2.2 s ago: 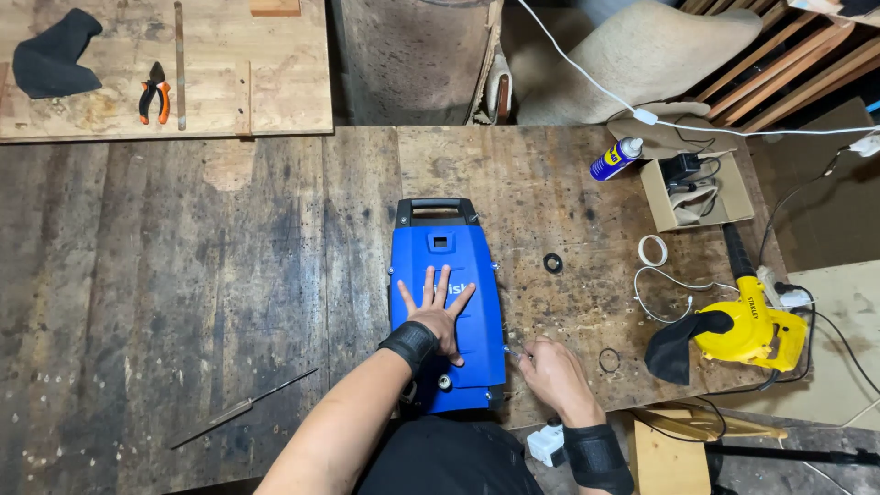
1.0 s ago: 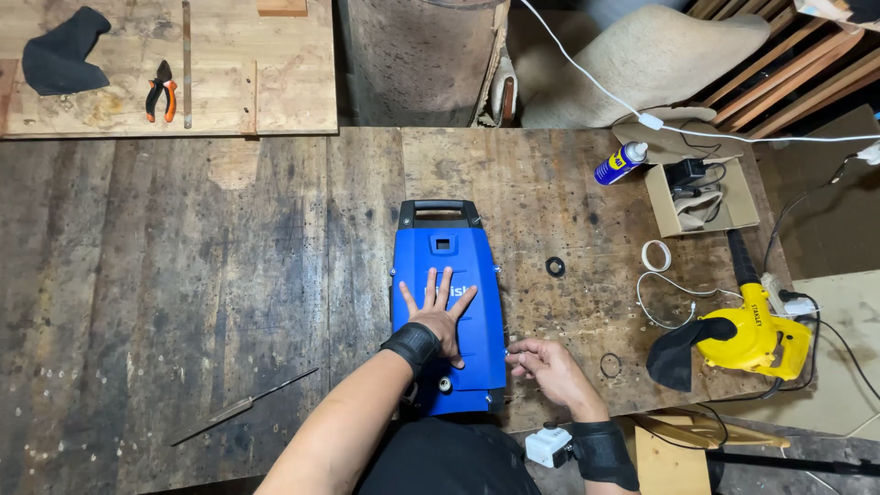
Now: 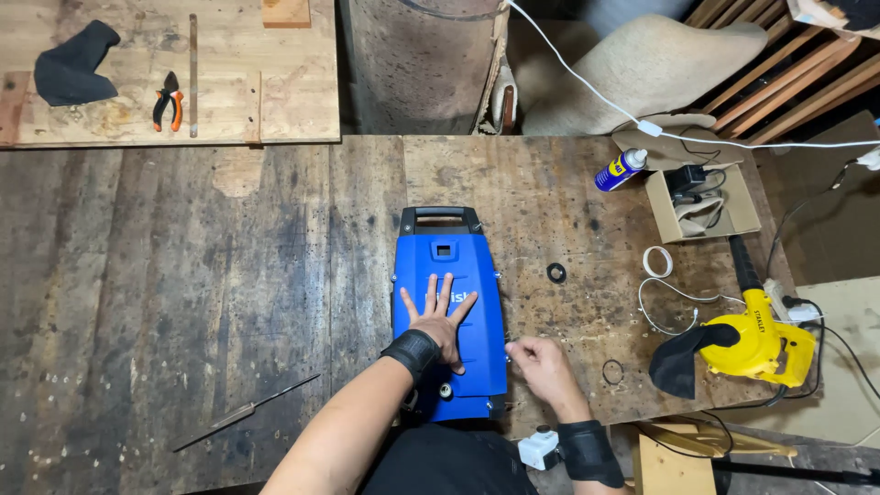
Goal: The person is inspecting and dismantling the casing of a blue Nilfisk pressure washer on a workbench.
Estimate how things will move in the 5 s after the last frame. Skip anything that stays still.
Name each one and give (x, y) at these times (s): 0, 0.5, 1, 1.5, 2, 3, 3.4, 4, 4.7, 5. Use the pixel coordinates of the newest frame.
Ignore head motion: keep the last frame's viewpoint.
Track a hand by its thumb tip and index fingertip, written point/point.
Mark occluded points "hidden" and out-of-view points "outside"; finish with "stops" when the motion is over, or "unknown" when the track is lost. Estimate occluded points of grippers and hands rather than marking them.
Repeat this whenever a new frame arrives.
right hand: (510, 348)/(515, 357) (518, 364)/(520, 358) (510, 364)/(506, 358) (514, 361)/(508, 356) (514, 355)/(507, 347) (515, 363)/(513, 361) (521, 354)/(519, 331) (521, 348)/(523, 334) (516, 357)/(515, 342) (518, 364)/(508, 355)

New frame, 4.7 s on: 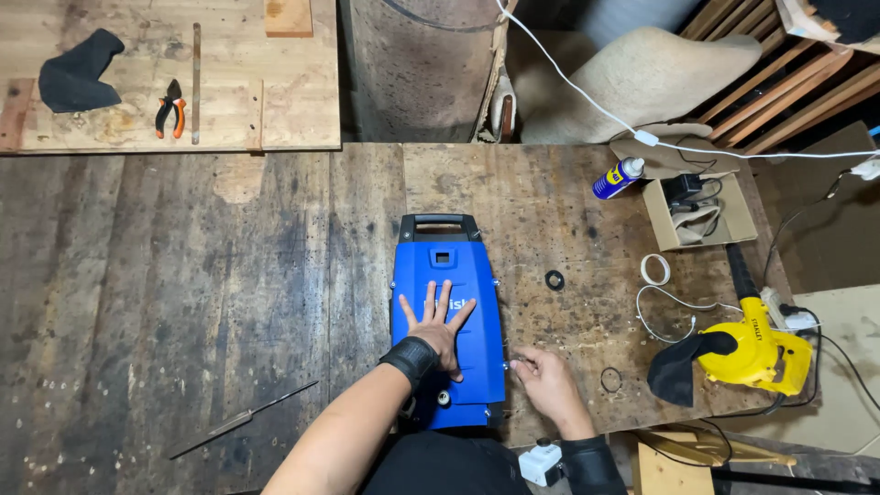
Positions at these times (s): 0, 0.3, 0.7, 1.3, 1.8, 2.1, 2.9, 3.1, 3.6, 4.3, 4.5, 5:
left hand: (458, 384)/(472, 298) (459, 384)/(472, 298) (459, 383)/(472, 298) (460, 382)/(472, 297) (459, 381)/(471, 295) (460, 382)/(472, 297) (460, 383)/(471, 297) (459, 383)/(472, 297) (458, 383)/(470, 297) (470, 380)/(469, 297) (478, 380)/(470, 294) (507, 361)/(469, 289)
right hand: (515, 363)/(514, 348) (517, 371)/(507, 362) (506, 364)/(512, 364) (517, 361)/(522, 357) (523, 369)/(520, 358) (519, 363)/(531, 363) (523, 376)/(512, 357) (513, 371)/(515, 361) (511, 351)/(521, 365) (514, 365)/(512, 358) (519, 360)/(517, 349) (522, 368)/(528, 364)

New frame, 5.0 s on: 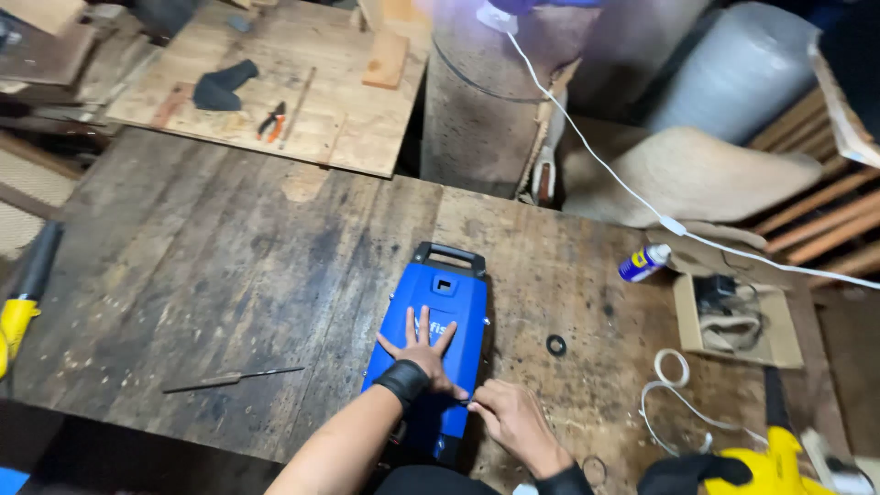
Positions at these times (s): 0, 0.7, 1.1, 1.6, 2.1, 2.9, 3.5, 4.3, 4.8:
blue Nilfisk pressure washer: (429, 344) (413, 350) (417, 336) (416, 337) (425, 328) (418, 328) stops
small metal hex key: (472, 400) (523, 434) (507, 415) (511, 426) (516, 455) (478, 383) (469, 371) stops
left hand: (467, 401)/(453, 322) (466, 398)/(440, 312) (440, 415)/(467, 331) (443, 372)/(460, 323) (438, 376)/(484, 339) (453, 371)/(422, 303) stops
right hand: (471, 407)/(480, 405) (527, 437)/(539, 445) (513, 415)/(527, 421) (516, 429)/(523, 435) (522, 458)/(525, 462) (489, 382)/(489, 373) (479, 375)/(476, 367) stops

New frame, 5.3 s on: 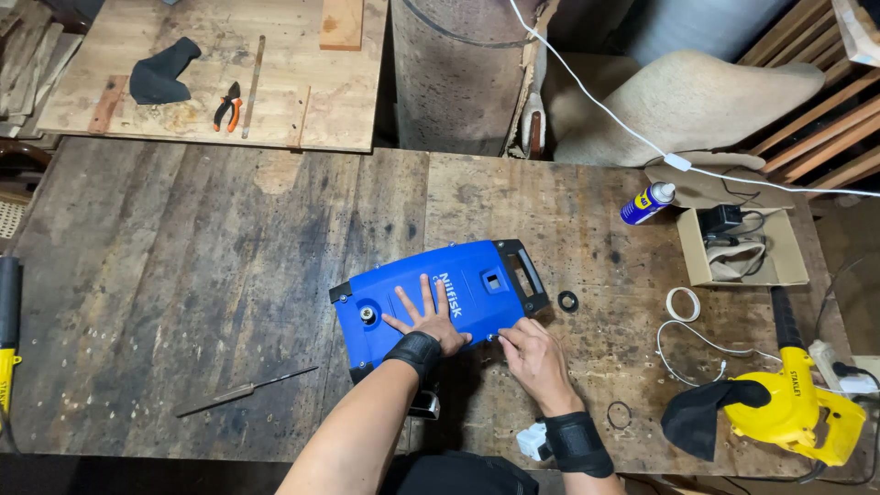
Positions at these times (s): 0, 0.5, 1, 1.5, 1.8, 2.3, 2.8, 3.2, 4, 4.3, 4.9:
right hand: (503, 339)/(501, 330) (500, 335)/(498, 324) (496, 336)/(492, 326) (495, 336)/(496, 327) (496, 322)/(496, 308) (495, 325)/(494, 304) (498, 339)/(483, 327) (485, 325)/(493, 327) (502, 322)/(514, 336) (490, 330)/(505, 339) (489, 336)/(489, 333)

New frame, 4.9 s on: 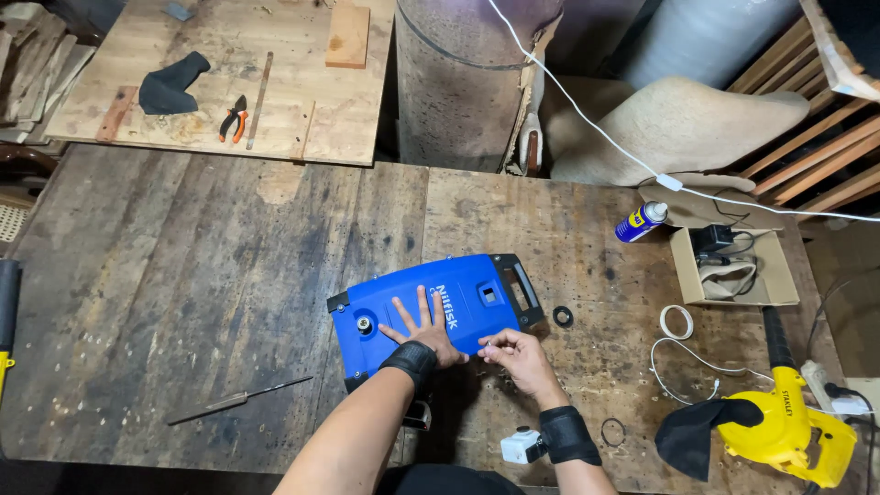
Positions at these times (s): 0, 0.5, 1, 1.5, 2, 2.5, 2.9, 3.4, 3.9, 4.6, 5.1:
right hand: (487, 349)/(487, 347) (484, 328)/(502, 340) (496, 343)/(492, 345) (493, 335)/(500, 343) (503, 344)/(492, 336) (503, 345)/(495, 339) (496, 352)/(488, 346) (498, 353)/(490, 349) (499, 355)/(495, 353) (484, 343)/(480, 338) (485, 333)/(493, 334)

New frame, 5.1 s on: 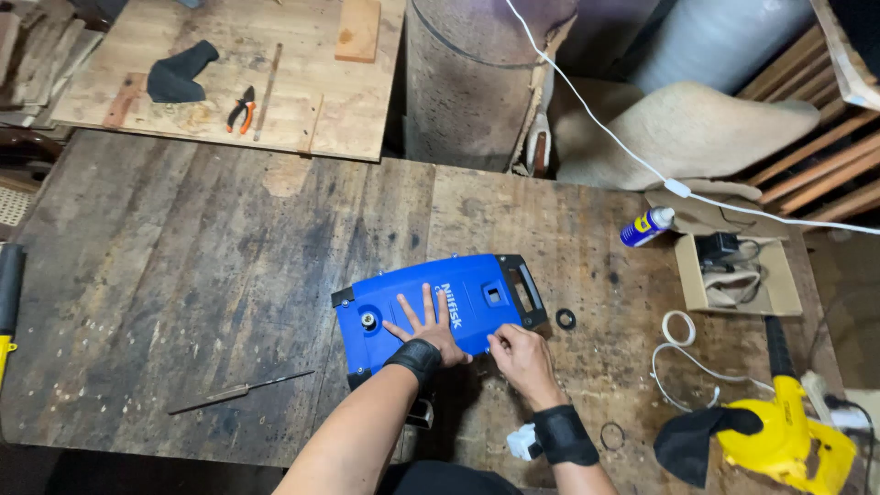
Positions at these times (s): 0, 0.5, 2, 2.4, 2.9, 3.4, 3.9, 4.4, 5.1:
right hand: (489, 337)/(497, 338) (499, 347)/(497, 336) (490, 331)/(500, 339) (502, 346)/(495, 337) (508, 339)/(520, 351) (493, 343)/(486, 341) (502, 355)/(488, 347) (486, 360)/(490, 352) (502, 334)/(494, 326)

